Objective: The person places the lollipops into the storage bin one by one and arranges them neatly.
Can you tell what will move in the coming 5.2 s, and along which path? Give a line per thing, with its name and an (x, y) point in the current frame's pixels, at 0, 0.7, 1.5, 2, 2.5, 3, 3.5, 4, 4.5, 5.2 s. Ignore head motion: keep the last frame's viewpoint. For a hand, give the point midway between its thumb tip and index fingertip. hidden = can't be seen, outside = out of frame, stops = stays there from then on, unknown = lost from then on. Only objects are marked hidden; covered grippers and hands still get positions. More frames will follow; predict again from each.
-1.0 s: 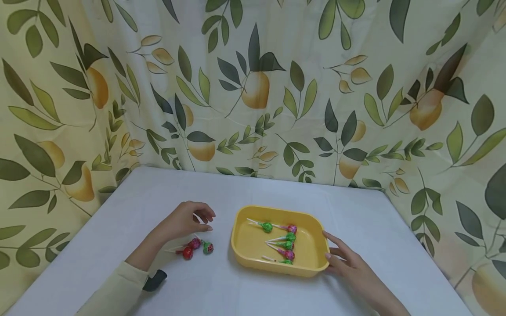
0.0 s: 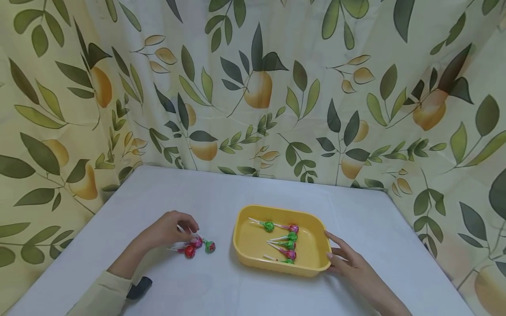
pink lollipop: (197, 242) (197, 242) (197, 239) (200, 232) (207, 224) (218, 221) (233, 218) (248, 217) (260, 220) (268, 224)
left hand: (205, 237) (207, 242) (208, 241) (211, 233) (219, 226) (229, 222) (244, 219) (260, 219) (271, 222) (278, 224)

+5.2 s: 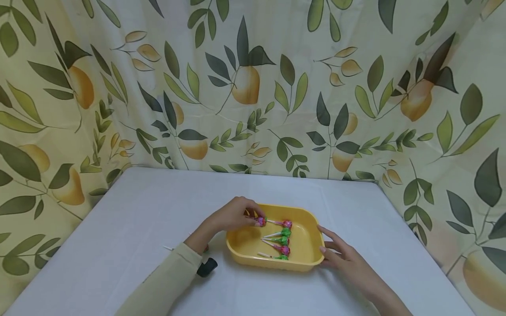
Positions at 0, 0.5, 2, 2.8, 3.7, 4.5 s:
left hand: (271, 221) (274, 222) (271, 228) (273, 227) (258, 221) (232, 222)

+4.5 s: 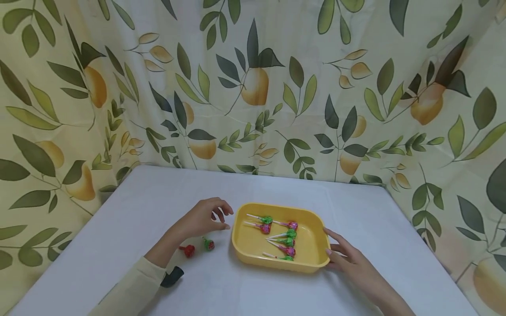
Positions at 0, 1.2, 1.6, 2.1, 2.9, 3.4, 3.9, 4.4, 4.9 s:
green and red lollipop: (209, 245) (208, 244) (208, 244) (210, 237) (222, 222) (231, 218) (245, 218) (258, 222) (266, 227)
left hand: (239, 221) (220, 244) (219, 246) (220, 240) (233, 225) (242, 221) (255, 221) (267, 224) (275, 229)

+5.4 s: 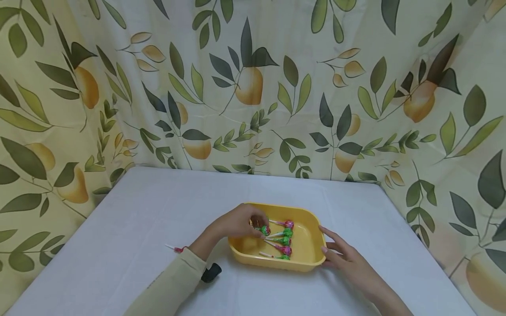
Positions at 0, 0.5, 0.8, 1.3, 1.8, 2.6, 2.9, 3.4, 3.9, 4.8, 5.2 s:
left hand: (275, 233) (275, 234) (275, 234) (276, 232) (274, 234) (272, 238) (272, 237) (272, 236) (271, 233) (260, 233) (251, 235)

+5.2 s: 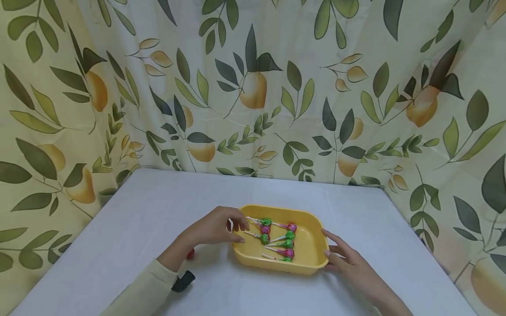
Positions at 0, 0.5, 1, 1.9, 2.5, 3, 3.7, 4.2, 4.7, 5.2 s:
red lollipop: (191, 254) (191, 254) (191, 254) (191, 254) (187, 252) (189, 247) (203, 235) (218, 230) (236, 227) (252, 230)
left hand: (254, 236) (238, 235) (225, 243) (209, 251) (201, 255) (202, 251) (215, 237) (231, 232) (248, 231) (265, 234)

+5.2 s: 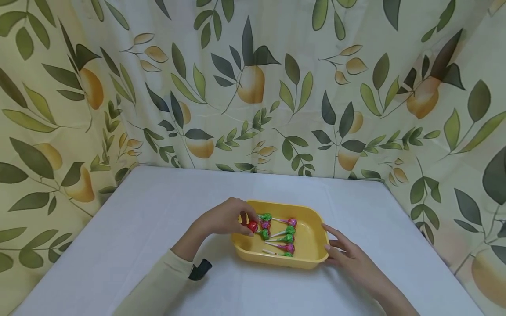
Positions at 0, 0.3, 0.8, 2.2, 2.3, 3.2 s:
red lollipop: (251, 226) (260, 228) (267, 236) (266, 243) stops
left hand: (264, 230) (273, 233) (279, 239) (277, 246) (277, 246) (275, 236)

